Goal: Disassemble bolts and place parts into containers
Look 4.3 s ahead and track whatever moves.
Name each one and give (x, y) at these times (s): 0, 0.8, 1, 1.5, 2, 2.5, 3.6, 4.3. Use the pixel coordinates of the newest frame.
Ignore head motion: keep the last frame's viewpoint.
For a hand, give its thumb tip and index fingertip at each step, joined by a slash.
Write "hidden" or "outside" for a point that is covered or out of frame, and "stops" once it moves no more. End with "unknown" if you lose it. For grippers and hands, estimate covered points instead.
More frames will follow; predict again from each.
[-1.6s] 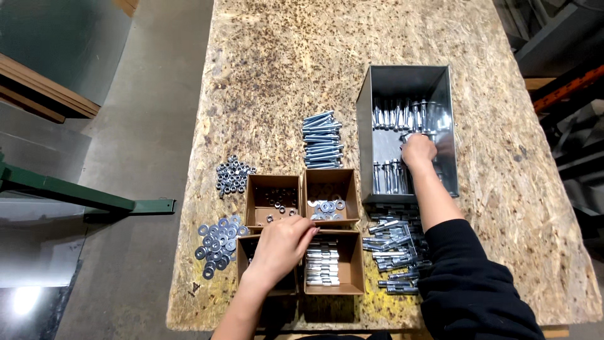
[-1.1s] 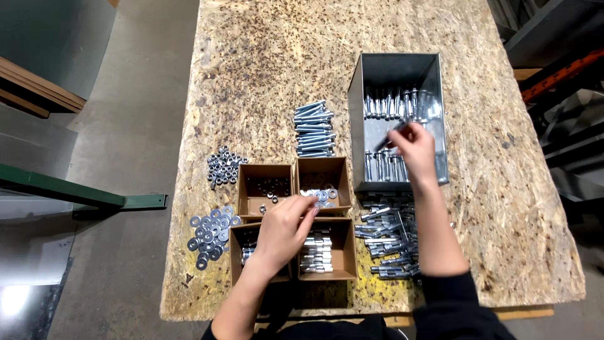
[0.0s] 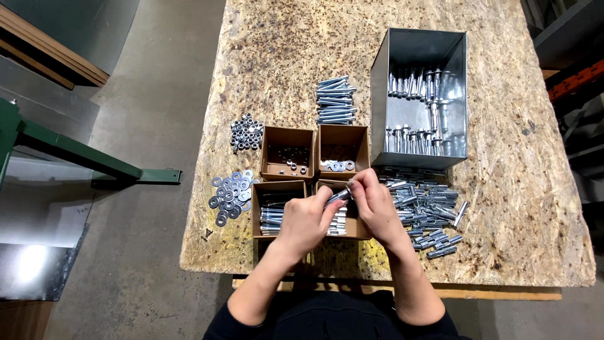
cardboard box of bolts: (275, 211) (275, 211) (275, 211) (275, 211) (275, 211) (275, 211) (280, 213) (260, 227)
cardboard box of sleeves: (343, 216) (343, 216) (343, 216) (343, 216) (343, 216) (342, 209) (356, 215) (356, 215)
steel anchor bolt: (338, 196) (330, 197) (323, 197) (310, 192) (290, 186) (280, 192) (274, 207) (250, 208)
small hex nut: (351, 190) (340, 189) (334, 191) (319, 182) hidden hidden hidden hidden
flat steel washer: (348, 192) (337, 192) (331, 192) (317, 186) (297, 179) (288, 185) (282, 203) (260, 204)
steel anchor sleeve: (339, 196) (329, 198) (323, 197) (310, 192) (290, 186) (280, 192) (274, 207) (250, 208)
left hand: (341, 203)/(329, 202) (326, 201)/(318, 208) (321, 200)/(314, 207) (311, 196)/(304, 204) (294, 189)/(289, 199) (285, 194)/(277, 200) (275, 215)/(268, 217) (249, 214)/(244, 216)
right hand: (355, 183)/(352, 185) (345, 177)/(337, 178) (341, 194)/(337, 167) (324, 176)/(320, 179) (329, 171)/(324, 164) (308, 206)/(310, 199) (292, 237)/(284, 229) (270, 250)/(267, 249)

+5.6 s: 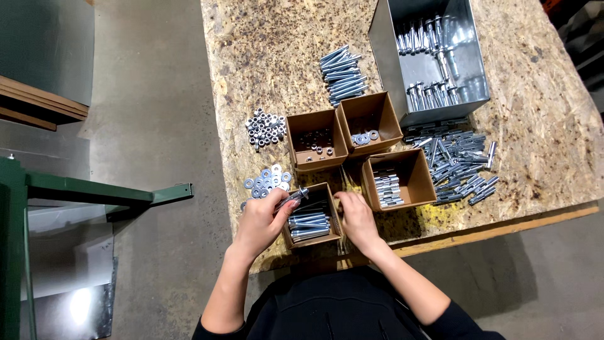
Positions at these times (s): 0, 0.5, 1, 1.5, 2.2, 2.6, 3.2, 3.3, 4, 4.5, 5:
cardboard box of bolts: (311, 216) (311, 216) (307, 218) (317, 210) (326, 199) stops
cardboard box of sleeves: (399, 180) (399, 180) (399, 180) (399, 180) (398, 179) (383, 179) (374, 183) stops
steel anchor bolt: (292, 197) (287, 201) (286, 203) (298, 204) (307, 199) (302, 200) (347, 196) (352, 195) (327, 193) (348, 200) (320, 195)
flat steel washer: (303, 193) (298, 195) (297, 197) (309, 196) (318, 193) (313, 193) (358, 192) (363, 189) (355, 129) hidden hidden
steel anchor sleeve: (292, 197) (287, 201) (286, 203) (298, 204) (307, 199) (302, 200) (345, 196) (350, 195) (326, 193) (352, 198) (390, 180)
left hand: (294, 204)/(288, 206) (289, 207)/(284, 209) (289, 207)/(283, 212) (302, 207)/(296, 211) (311, 204)/(304, 206) (307, 205)/(299, 209) (351, 198)/(341, 199) (356, 199)/(346, 200) (332, 195)/(323, 199) (357, 202)/(347, 198) (328, 198)/(322, 197)
right hand: (350, 207)/(335, 196) (315, 137)/(307, 133) (321, 200)/(323, 188) (335, 192)/(334, 177) (365, 182)/(367, 157) (355, 184)/(352, 158) (360, 188)/(348, 175) (365, 189)/(354, 175) (356, 136)/(353, 125) (361, 196)/(351, 190) (396, 180)/(391, 175)

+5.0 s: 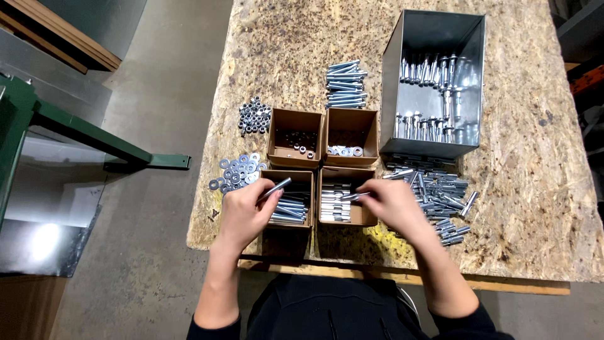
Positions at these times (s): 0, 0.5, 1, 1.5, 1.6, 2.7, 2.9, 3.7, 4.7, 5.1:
steel anchor bolt: (277, 188) (279, 191) (291, 196) hidden hidden hidden hidden hidden hidden hidden
steel anchor sleeve: (355, 196) (336, 209) (335, 210) (335, 210) (335, 210) hidden hidden hidden hidden hidden
steel anchor bolt: hidden hidden hidden hidden hidden (428, 74) (425, 70) (394, 142) (329, 185) (313, 191)
small hex nut: hidden hidden hidden hidden hidden hidden hidden (412, 134) (337, 181) (325, 187)
flat steel washer: hidden hidden hidden hidden hidden hidden hidden (408, 135) (334, 182) (323, 188)
steel anchor sleeve: hidden hidden hidden hidden hidden hidden hidden (392, 143) (327, 186) (311, 192)
left hand: (283, 194)/(278, 191) (281, 194)/(280, 192) (286, 202)/(287, 197) (302, 185)/(302, 184) (316, 185)/(319, 184) (333, 167)/(336, 167) (323, 185)/(323, 186) (358, 164)/(360, 143) (332, 194)/(321, 194) (322, 197)/(311, 188)
right hand: (360, 197)/(358, 192) (353, 216)/(341, 219) (399, 209)/(385, 197) (438, 190)/(430, 180) (452, 158)/(445, 152) (419, 71)/(428, 73) (419, 73)/(426, 77) (396, 144)/(398, 134) (344, 182)/(341, 176) (326, 192)/(320, 187)

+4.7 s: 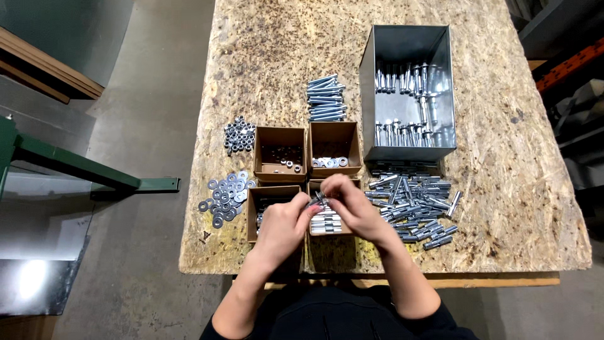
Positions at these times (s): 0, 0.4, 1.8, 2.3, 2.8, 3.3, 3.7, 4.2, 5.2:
steel anchor bolt: (315, 200) (300, 208) (275, 193) (258, 176) (251, 178) (300, 182) (290, 180) (290, 181) (271, 192)
small hex nut: (323, 195) (311, 204) (283, 184) (271, 164) (277, 155) hidden hidden hidden hidden
flat steel washer: (320, 197) (309, 204) (282, 187) (267, 169) (258, 170) (311, 176) (338, 151) (325, 154) hidden
steel anchor sleeve: (313, 201) (297, 209) (273, 194) (255, 174) (249, 177) (298, 182) (288, 179) (288, 180) (325, 222)
left hand: (318, 209)/(308, 209) (309, 214)/(298, 205) (286, 196)/(282, 181) (272, 178)/(266, 169) (263, 179)/(257, 170) (302, 190)/(297, 172) (292, 185)/(289, 180) (290, 189)/(288, 182) (272, 197)/(272, 193)
right hand: (330, 196)/(326, 191) (313, 208)/(306, 204) (286, 187)/(281, 181) (272, 166)/(270, 158) (277, 156)/(275, 152) (309, 178)/(306, 163) (336, 159)/(334, 147) (335, 149)/(333, 134) (337, 221)/(336, 219)

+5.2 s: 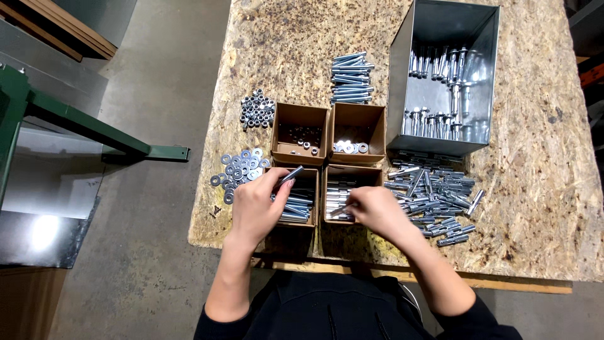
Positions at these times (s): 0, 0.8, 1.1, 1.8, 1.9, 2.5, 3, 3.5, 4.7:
steel anchor bolt: (290, 177) (298, 194) (301, 197) hidden hidden hidden hidden hidden hidden
steel anchor bolt: hidden hidden hidden hidden hidden (413, 65) (417, 58) (444, 87) (342, 195)
small hex nut: hidden hidden hidden hidden hidden hidden (419, 50) (460, 70) (350, 185)
flat steel washer: hidden hidden hidden hidden hidden hidden (419, 53) (457, 73) (348, 189)
left hand: (291, 182)/(290, 177) (292, 196)/(294, 197) (293, 199)/(293, 201) (348, 139)/(348, 140) (355, 121)/(355, 124) (383, 91)/(374, 97) (376, 88)/(367, 93) (378, 100)/(377, 95) (351, 202)/(347, 185)
right hand: (352, 211)/(351, 208) (390, 206)/(377, 197) (407, 206)/(394, 198) (444, 92)/(442, 87) (437, 81)/(434, 76) (403, 62)/(413, 65) (415, 60)/(423, 56) (445, 85)/(451, 71) (352, 183)/(352, 186)

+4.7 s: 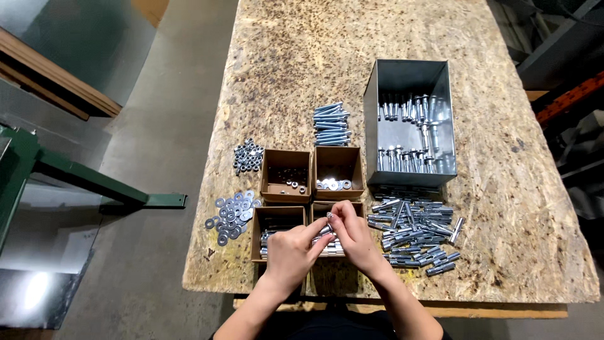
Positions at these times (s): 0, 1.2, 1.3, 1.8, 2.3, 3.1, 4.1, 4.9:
steel anchor bolt: (323, 229) (289, 215) (284, 214) (265, 205) (260, 196) (255, 186) (245, 185) (292, 201)
small hex nut: (330, 220) (298, 204) (292, 204) (273, 194) (267, 186) (266, 176) (277, 181) hidden
flat steel washer: (328, 224) (296, 207) (290, 207) (271, 199) (267, 190) (265, 180) (253, 179) (301, 196)
left hand: (331, 236)/(326, 221) (296, 220)/(294, 199) (292, 219)/(291, 198) (273, 209)/(273, 191) (270, 199)/(269, 184) (269, 188)/(269, 175) (255, 187)/(255, 175) (297, 206)/(297, 190)
right hand: (331, 218)/(332, 221) (299, 207)/(295, 199) (292, 203)/(291, 204) (274, 193)/(273, 193) (269, 185)/(267, 180) (268, 180)/(265, 171) (276, 183)/(276, 176) (301, 193)/(297, 182)

